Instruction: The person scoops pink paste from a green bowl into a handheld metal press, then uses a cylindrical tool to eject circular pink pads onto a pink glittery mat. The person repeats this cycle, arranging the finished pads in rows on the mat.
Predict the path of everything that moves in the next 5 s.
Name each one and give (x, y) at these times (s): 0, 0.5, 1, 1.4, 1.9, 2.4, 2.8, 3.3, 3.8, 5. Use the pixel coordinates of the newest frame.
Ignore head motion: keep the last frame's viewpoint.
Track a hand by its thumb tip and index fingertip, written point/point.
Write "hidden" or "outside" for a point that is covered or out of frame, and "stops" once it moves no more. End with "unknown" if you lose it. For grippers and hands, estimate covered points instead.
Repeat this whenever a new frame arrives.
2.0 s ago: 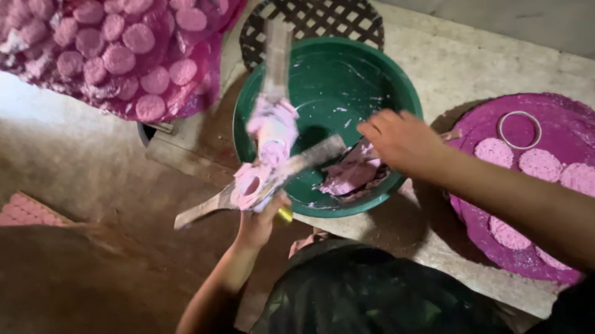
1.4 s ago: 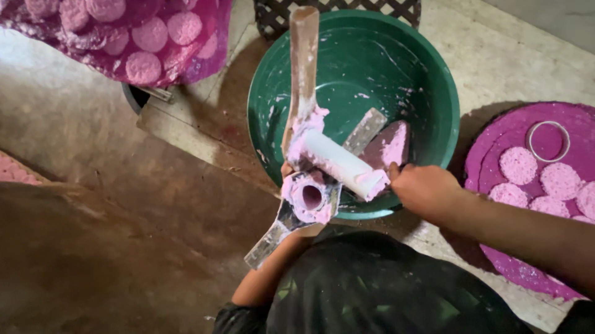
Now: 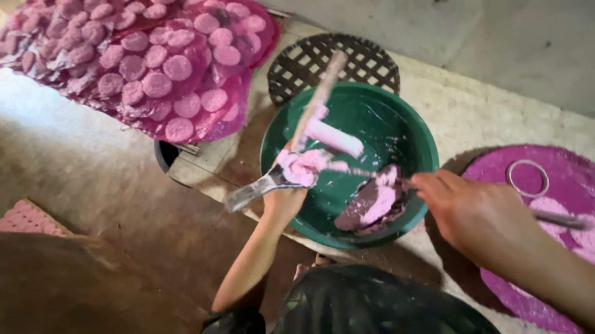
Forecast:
handheld press with brass barrel and plunger: (299, 162) (309, 148) (317, 159) (329, 182) (333, 185) (299, 153) (308, 150) (369, 182) (504, 271) outside
long narrow spatula: (432, 188) (390, 180) (415, 183) (422, 194) (412, 198) (357, 209) (372, 198) (406, 169) stops
left hand: (314, 170)/(307, 144) (320, 158)/(306, 136) (317, 156)/(293, 123) (341, 198)/(346, 180) (341, 200)/(331, 153) (314, 156)/(306, 138) (308, 162)/(312, 137) (355, 219)/(368, 205) (484, 291)/(493, 260) (456, 178)/(450, 170)
right hand: (428, 197)/(419, 186) (390, 194)/(381, 170) (416, 194)/(400, 181) (392, 206)/(383, 194) (378, 208)/(373, 197) (357, 216)/(350, 192) (368, 196)/(356, 178) (453, 188)/(467, 137) (579, 329)/outside outside

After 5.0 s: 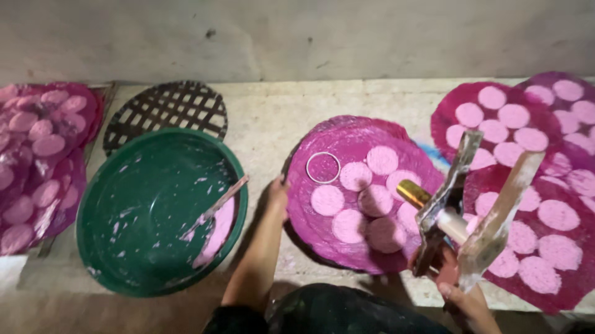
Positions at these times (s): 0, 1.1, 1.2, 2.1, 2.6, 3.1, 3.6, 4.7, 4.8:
handheld press with brass barrel and plunger: (456, 221) (400, 217) (377, 218) (326, 198) (328, 185) (337, 191) (330, 185) (433, 204) (435, 208)
white ring mold: (323, 168) (315, 209) (314, 208) (314, 208) (314, 208) (314, 208) (314, 208) (307, 171) (307, 172)
magenta mat with pink pads: (367, 193) (343, 184) stops
round stack of magenta mats: (363, 195) (340, 186) stops
left hand: (290, 178)/(288, 171) (326, 232)/(308, 183) (323, 207)/(311, 171) (260, 163)/(274, 159) (270, 143)/(279, 145) (276, 149)/(285, 152) (271, 138)/(285, 136) (313, 192)/(302, 148) (312, 193)/(304, 149)
right hand: (445, 288)/(437, 242) (398, 275)/(391, 235) (395, 266)/(375, 238) (353, 203)/(363, 239) (351, 197)/(363, 219) (359, 198)/(376, 227) (354, 199)/(358, 208) (452, 248)/(413, 222) (453, 253)/(414, 225)

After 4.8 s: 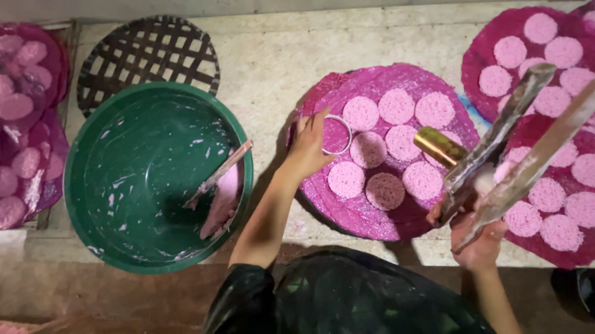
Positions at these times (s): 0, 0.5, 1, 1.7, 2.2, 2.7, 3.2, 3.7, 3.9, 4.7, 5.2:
handheld press with brass barrel and plunger: (485, 176) (470, 168) (352, 135) (340, 121) (349, 129) (345, 119) (380, 123) (432, 150) (442, 153) (448, 160) (446, 160)
white ring mold: (332, 135) (326, 147) stops
left hand: (336, 157)/(327, 107) (308, 128)/(309, 113) (269, 86)/(287, 92) (264, 81)/(275, 94) (280, 87)/(287, 99) (280, 76)/(287, 89) (319, 156)/(324, 131) (315, 174)/(320, 151) (321, 172)/(333, 152) (320, 180)/(334, 165) (325, 172)/(339, 155)
right hand: (505, 230)/(455, 194) (482, 220)/(446, 194) (378, 135)/(385, 172) (355, 124)/(371, 138) (368, 128)/(383, 152) (364, 121)/(374, 138) (422, 150)/(391, 155) (464, 192)/(423, 182) (472, 195)/(427, 189) (478, 201)/(435, 194) (477, 204)/(434, 195)

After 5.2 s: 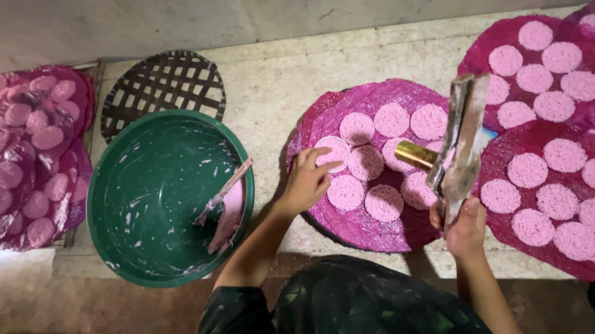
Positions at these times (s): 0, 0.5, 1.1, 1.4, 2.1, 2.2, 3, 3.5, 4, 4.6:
handheld press with brass barrel and plunger: (451, 160) (456, 160) (436, 138) (299, 89) (259, 127) stops
white ring mold: (332, 154) (330, 152) (311, 174) (296, 240) stops
magenta mat with pink pads: (386, 164) (386, 164) (386, 164) (386, 164) (386, 164) (386, 164) (400, 166) (435, 158) outside (551, 59)
left hand: (330, 175)/(342, 158) (333, 176)/(330, 131) (318, 196)/(305, 153) (301, 261)/(295, 218) (285, 238)/(291, 222) (296, 220)/(303, 206) (354, 123)/(349, 116) (398, 126)/(400, 118) (563, 81)/(564, 72) (481, 45)/(480, 39)
right hand: (480, 201)/(439, 194) (484, 203)/(444, 193) (457, 177)/(424, 182) (310, 128)/(316, 116) (262, 145)/(258, 132) (330, 127)/(319, 119) (503, 154)/(505, 154) (528, 139)/(527, 138) outside outside

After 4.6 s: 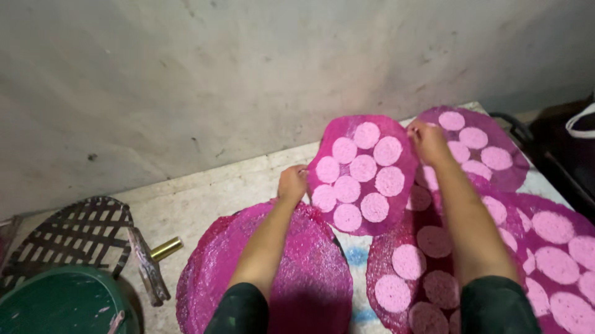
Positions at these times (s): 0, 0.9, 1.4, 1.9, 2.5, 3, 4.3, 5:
handheld press with brass barrel and plunger: (148, 262) (148, 262) (148, 262) (149, 249) (218, 266) outside outside outside
long narrow spatula: (115, 323) (115, 323) (115, 323) (115, 323) (115, 323) (115, 323) (115, 323) outside
white ring mold: outside outside outside outside (194, 327) (224, 315) stops
magenta mat with pink pads: (363, 173) (340, 175) (340, 175) (340, 175) (340, 175) (340, 175) hidden hidden
round stack of magenta mats: (265, 278) (266, 271) (242, 289) stops
left hand: (306, 171)/(306, 166) (221, 322)/(189, 310) outside outside outside/(129, 315) outside outside outside
right hand: (410, 132)/(410, 130) (318, 276)/(331, 241) (173, 324)/(173, 301) (128, 267)/(129, 267) outside/(211, 315) outside outside outside

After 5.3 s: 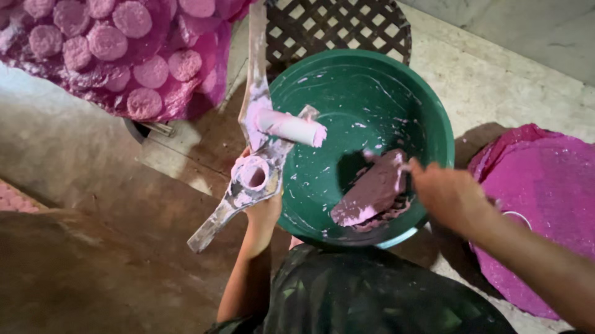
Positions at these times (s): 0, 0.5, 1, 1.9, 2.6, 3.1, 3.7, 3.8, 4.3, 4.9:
handheld press with brass barrel and plunger: (258, 161) (264, 160) (265, 141) (282, 139) (321, 184) (274, 137) (287, 117) (280, 121) (285, 126) (315, 153)
long narrow spatula: (428, 178) (424, 169) (432, 173) (400, 243) (445, 174) (433, 177) (362, 182) (354, 191) (372, 187) (441, 156)
green plastic bowl: (358, 149) (358, 149) (354, 161) (370, 169) (355, 194) stops
left hand: (278, 167)/(261, 150) (283, 167)/(261, 146) (283, 148)/(272, 131) (300, 148)/(287, 117) (330, 193)/(324, 148) (298, 147)/(293, 133) (300, 128)/(284, 94) (299, 126)/(276, 88) (290, 128)/(290, 101) (325, 153)/(303, 114)
right hand: (425, 176)/(415, 154) (418, 168)/(409, 148) (447, 192)/(441, 186) (402, 258)/(389, 240) (449, 192)/(435, 182) (426, 193)/(415, 165) (356, 183)/(348, 149) (351, 199)/(343, 168) (370, 194)/(359, 162) (408, 168)/(391, 156)

